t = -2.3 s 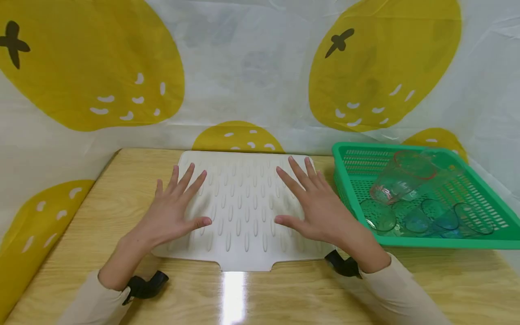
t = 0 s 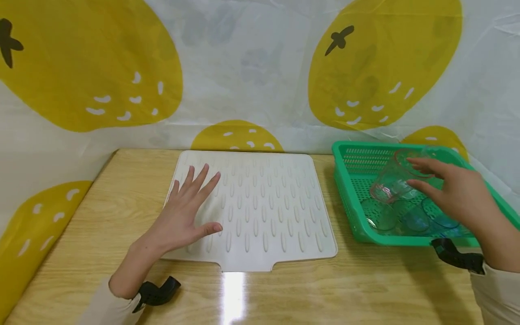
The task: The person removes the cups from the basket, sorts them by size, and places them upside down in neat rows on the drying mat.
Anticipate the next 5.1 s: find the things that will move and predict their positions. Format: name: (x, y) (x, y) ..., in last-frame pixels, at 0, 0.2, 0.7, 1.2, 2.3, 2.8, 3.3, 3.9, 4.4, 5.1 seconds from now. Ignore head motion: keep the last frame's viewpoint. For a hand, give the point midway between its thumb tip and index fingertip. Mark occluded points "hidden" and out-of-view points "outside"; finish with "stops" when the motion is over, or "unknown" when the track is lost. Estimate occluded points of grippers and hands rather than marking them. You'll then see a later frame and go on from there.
tall pink transparent cup: (399, 177) (399, 177) (395, 178) (393, 180) (362, 156) (321, 152) (290, 157) (278, 163) (273, 165) (264, 171)
right hand: (417, 173) (416, 176) (405, 171) (412, 169) (406, 153) (362, 144) (329, 147) (319, 149) (313, 153) (295, 165)

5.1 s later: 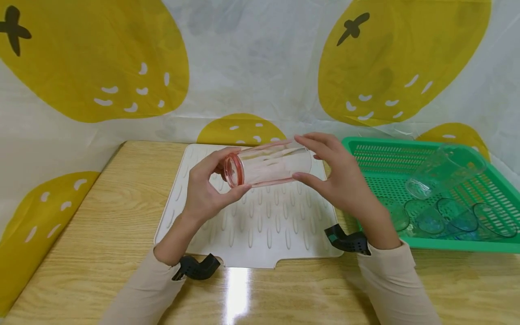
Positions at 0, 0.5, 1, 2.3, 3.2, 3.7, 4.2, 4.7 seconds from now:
tall pink transparent cup: (268, 164) (260, 168) (260, 170) (265, 163) (252, 137) (242, 128) (225, 128) (211, 129)
left hand: (249, 167) (243, 166) (246, 169) (234, 168) (188, 202) (180, 212) (180, 218) (181, 218)
right hand: (301, 159) (280, 174) (271, 184) (276, 169) (265, 144) (253, 134) (235, 131) (219, 131)

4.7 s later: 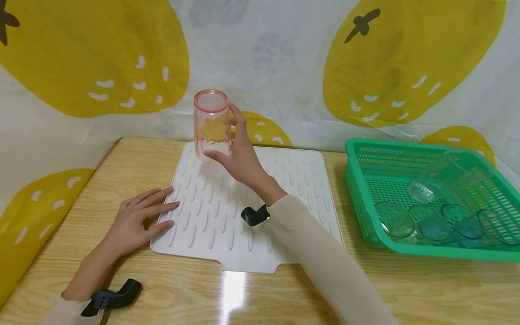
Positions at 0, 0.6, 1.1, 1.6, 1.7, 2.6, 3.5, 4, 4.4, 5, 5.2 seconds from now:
tall pink transparent cup: (212, 126) (203, 136) (200, 143) (200, 143) (199, 144) stops
right hand: (220, 129) (211, 135) (208, 141) (208, 142) (207, 143) (203, 144) (210, 146) (222, 140) (243, 140) (295, 152) (318, 157)

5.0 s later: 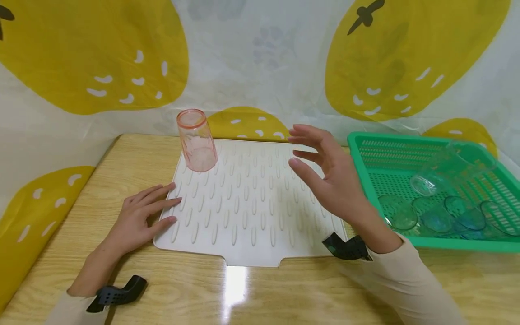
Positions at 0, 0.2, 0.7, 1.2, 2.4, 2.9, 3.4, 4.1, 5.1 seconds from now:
tall clear glass: (450, 169) (450, 169) (450, 169) (450, 169) (450, 169) (450, 169) (447, 170) (447, 171) (435, 149)
right hand: (298, 146) (321, 151) (384, 153) (413, 146) (440, 152) (444, 156) (448, 163) (454, 164) (457, 139)

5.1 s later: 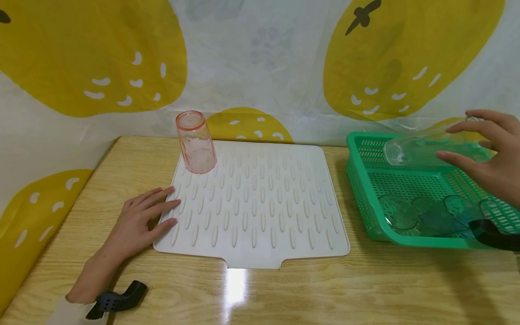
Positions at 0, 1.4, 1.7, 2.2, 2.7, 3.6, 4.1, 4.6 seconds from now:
tall clear glass: (435, 147) (371, 139) (352, 146) (332, 152) (300, 160) (274, 176) (273, 181) (264, 188)
left hand: (181, 213) (195, 204) (209, 199) (228, 189) (239, 178) (245, 185) (244, 190) (240, 195)
right hand: (456, 138) (405, 144) (387, 151) (364, 156) (333, 165) (311, 181) (305, 178) (292, 188)

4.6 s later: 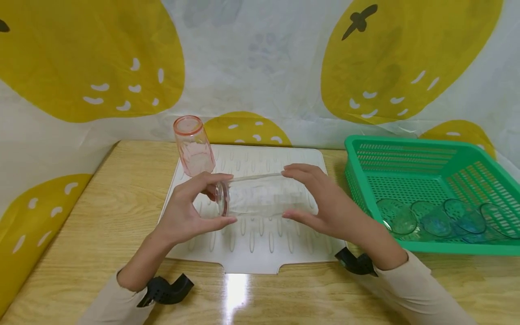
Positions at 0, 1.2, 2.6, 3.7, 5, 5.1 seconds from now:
tall clear glass: (261, 195) (257, 199) (279, 162) (301, 140) (300, 152) (301, 152)
left hand: (238, 201) (237, 201) (213, 198) (177, 211) unknown
right hand: (290, 194) (255, 217) (289, 161) (315, 138) (311, 148) (312, 149)

